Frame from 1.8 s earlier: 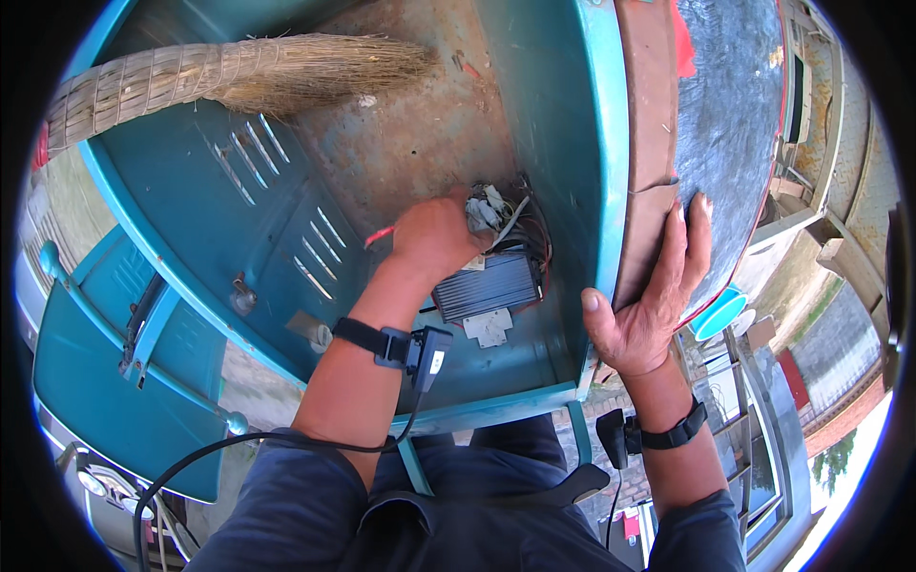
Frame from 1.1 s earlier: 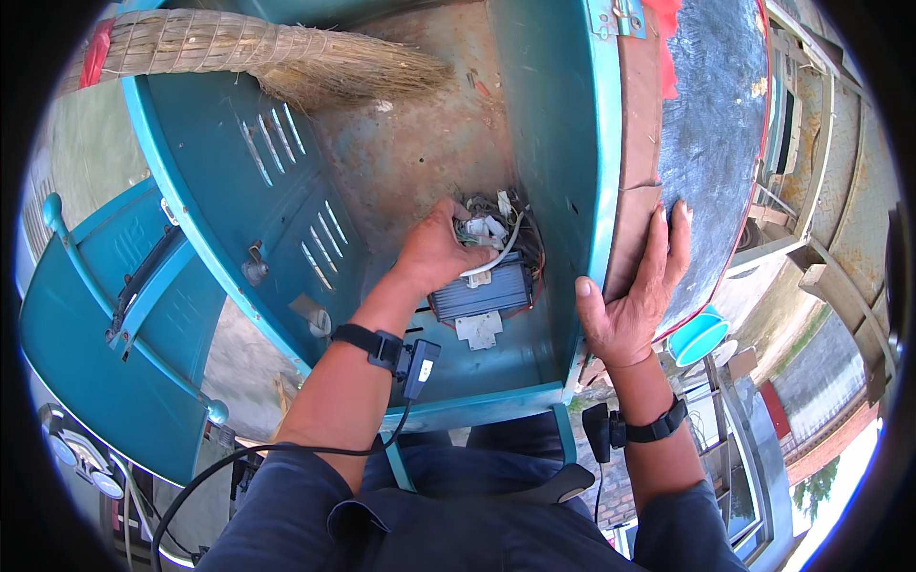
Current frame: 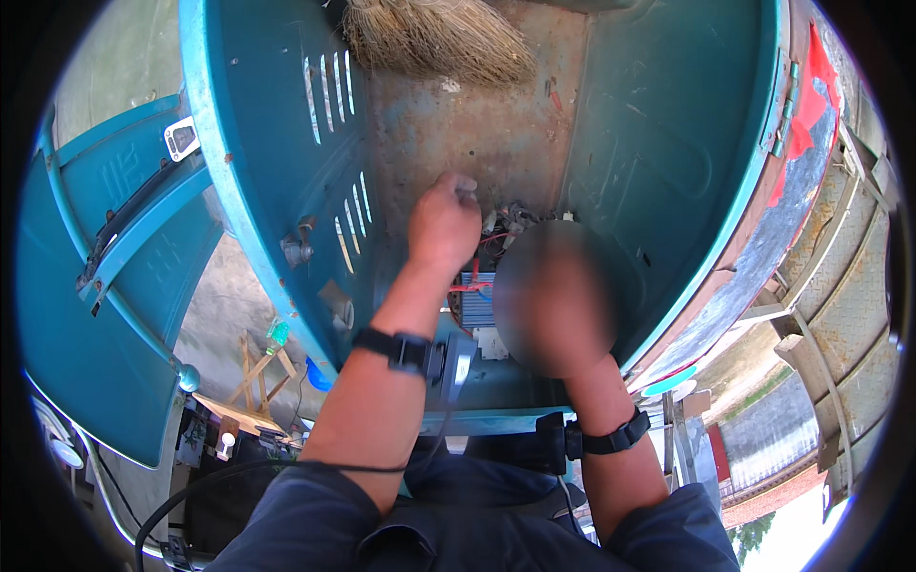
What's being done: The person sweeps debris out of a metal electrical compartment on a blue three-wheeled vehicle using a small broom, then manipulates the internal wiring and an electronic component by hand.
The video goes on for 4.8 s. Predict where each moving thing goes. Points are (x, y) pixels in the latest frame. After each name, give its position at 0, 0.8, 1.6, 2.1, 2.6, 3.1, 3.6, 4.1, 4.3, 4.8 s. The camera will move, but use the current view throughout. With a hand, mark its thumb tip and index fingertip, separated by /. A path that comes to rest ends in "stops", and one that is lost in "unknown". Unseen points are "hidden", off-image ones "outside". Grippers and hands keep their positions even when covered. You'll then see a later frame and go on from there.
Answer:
finned motor controller with wiring bundle: (481, 296) (484, 294) (490, 295) (503, 294) (499, 294) stops
left hand: (464, 199)/(465, 188) (477, 185)/(482, 173) (288, 417)/(298, 414) (467, 256)/(474, 236) (512, 214)/(518, 205) (524, 250)/(518, 242) (522, 271)/(515, 256) (529, 263)/(525, 251) (538, 240)/(537, 231) (538, 201)/(545, 200)
right hand: (516, 287)/(536, 242) (504, 296)/(534, 251) (528, 307)/(534, 277) (531, 310)/(532, 280) (522, 323)/(522, 293) stops

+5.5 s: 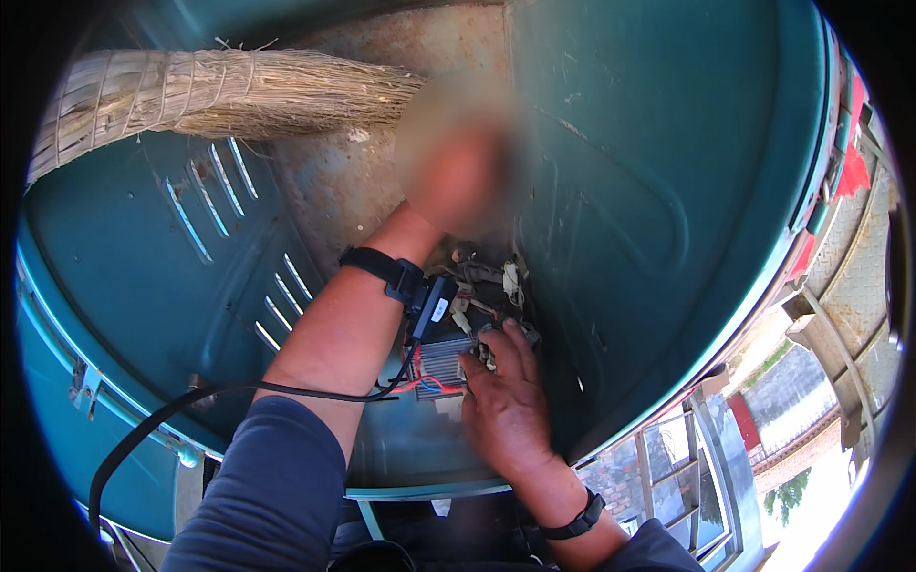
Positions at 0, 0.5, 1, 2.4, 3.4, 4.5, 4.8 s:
finned motor controller with wiring bundle: (444, 363) (445, 362) (438, 357) (444, 345) (444, 344) (444, 359) (442, 359)
left hand: (490, 156)/(496, 142) (470, 127)/(478, 113) (402, 165)/(394, 149) (41, 350)/(46, 305) (328, 125)/(296, 122) (450, 252)/(459, 236) (452, 263)/(460, 246)
right hand: (475, 395)/(467, 362) (473, 391)/(467, 359) (473, 385)/(467, 352) (478, 365)/(471, 338) (480, 372)/(475, 344) (469, 388)/(464, 353) (468, 389)/(463, 352)

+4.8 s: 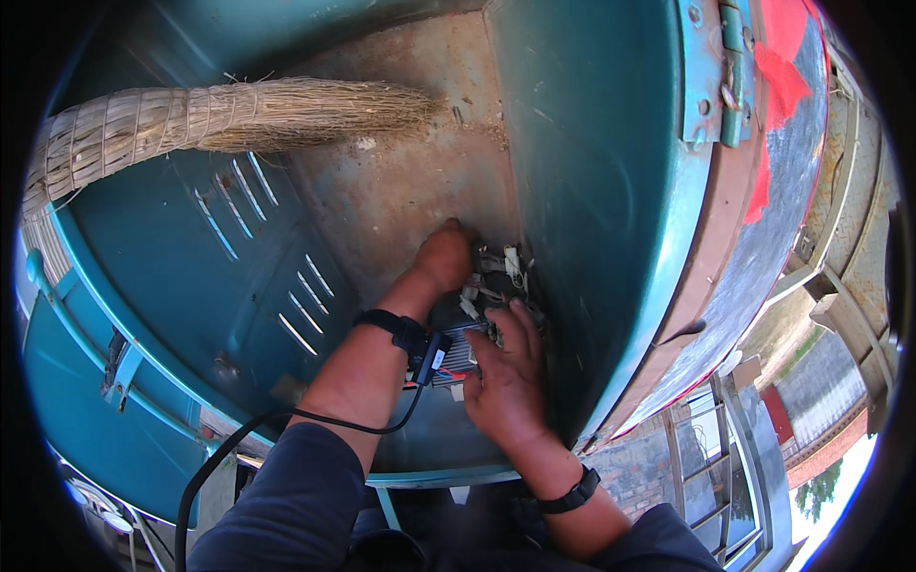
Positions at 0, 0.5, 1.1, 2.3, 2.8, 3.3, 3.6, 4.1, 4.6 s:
straw hand broom: (203, 117) (203, 117) (203, 117) (203, 117) (177, 77) hidden hidden (727, 282) (738, 270)
left hand: (466, 259)/(473, 242) (489, 152)/(504, 124) (489, 185)/(502, 150) (82, 317)/(43, 299) unknown
right hand: (479, 376)/(473, 339) (480, 376)/(473, 340) (480, 375)/(472, 339) (451, 311)/(455, 262) (425, 293)/(440, 248) unknown

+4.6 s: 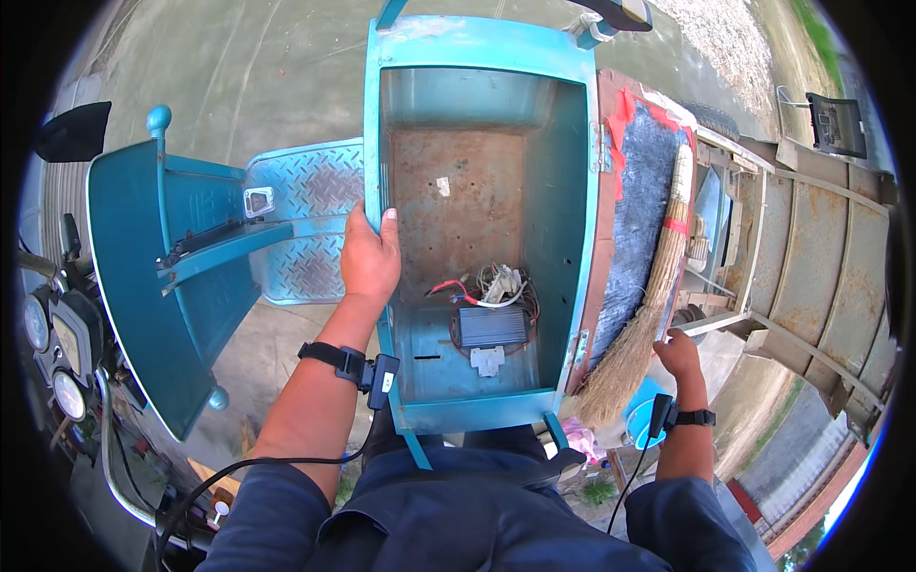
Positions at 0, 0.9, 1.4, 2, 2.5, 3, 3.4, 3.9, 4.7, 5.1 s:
straw hand broom: (660, 286) (663, 246) stops
left hand: (392, 212)/(367, 204) (396, 234)/(364, 217) (396, 237)/(365, 222) (401, 227)/(369, 209) (400, 238)/(366, 219) (398, 241)/(364, 221) (400, 241)/(363, 220) stops
right hand: (661, 340)/(671, 332) (470, 172)/(480, 164) (474, 177)/(474, 171) (440, 85)/(438, 75) (480, 187)/(485, 180) (471, 175)/(475, 169) (473, 187)/(473, 177) (472, 176)/(472, 174) (473, 183)/(473, 173) (473, 175)/(471, 173)

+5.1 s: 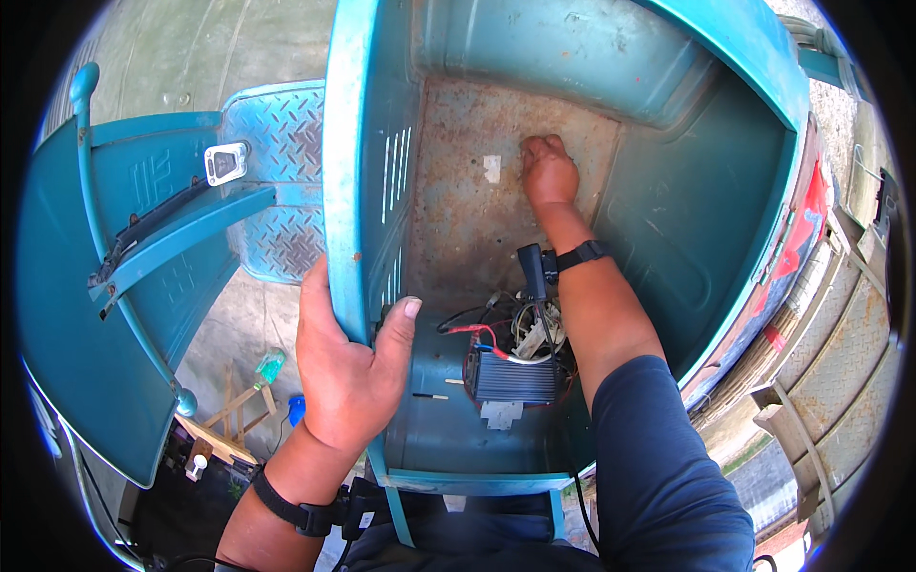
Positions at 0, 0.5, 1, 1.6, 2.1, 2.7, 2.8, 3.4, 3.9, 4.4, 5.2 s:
right hand: (526, 153)/(523, 149) (528, 141)/(529, 141) (528, 157)/(522, 149) (526, 155)/(527, 151) (568, 180)/(566, 181) (558, 225)/(564, 226) (562, 235)/(574, 237) (560, 218)/(575, 213) (537, 186)/(546, 182) (527, 152)/(535, 152) (525, 158)/(533, 157)

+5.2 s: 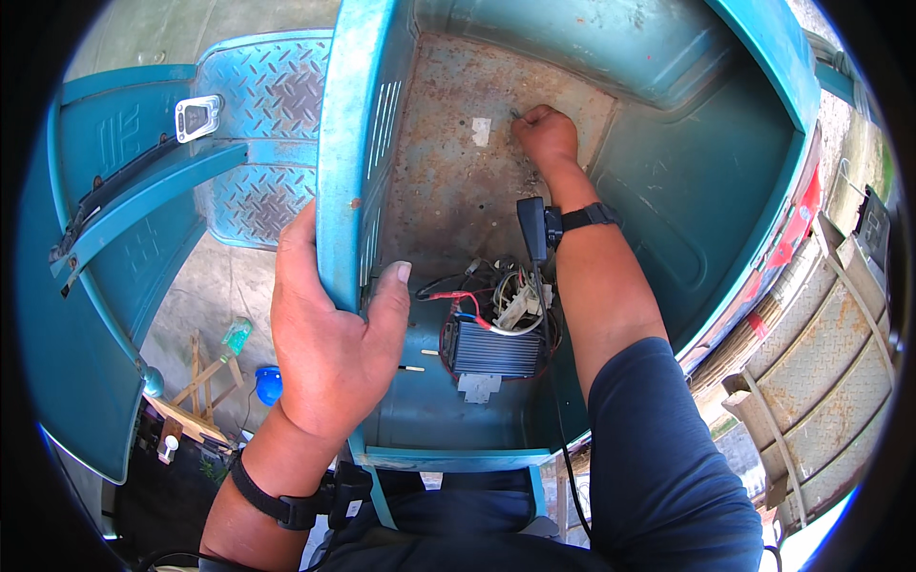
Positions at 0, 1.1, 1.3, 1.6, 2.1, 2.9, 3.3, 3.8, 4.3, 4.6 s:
right hand: (516, 125)/(524, 124) (521, 118)/(522, 116) (521, 116)/(524, 110) (520, 118)/(521, 111) (513, 116)/(519, 114) (524, 184)/(546, 178) (528, 154)/(539, 150) (523, 148)/(532, 140) stops

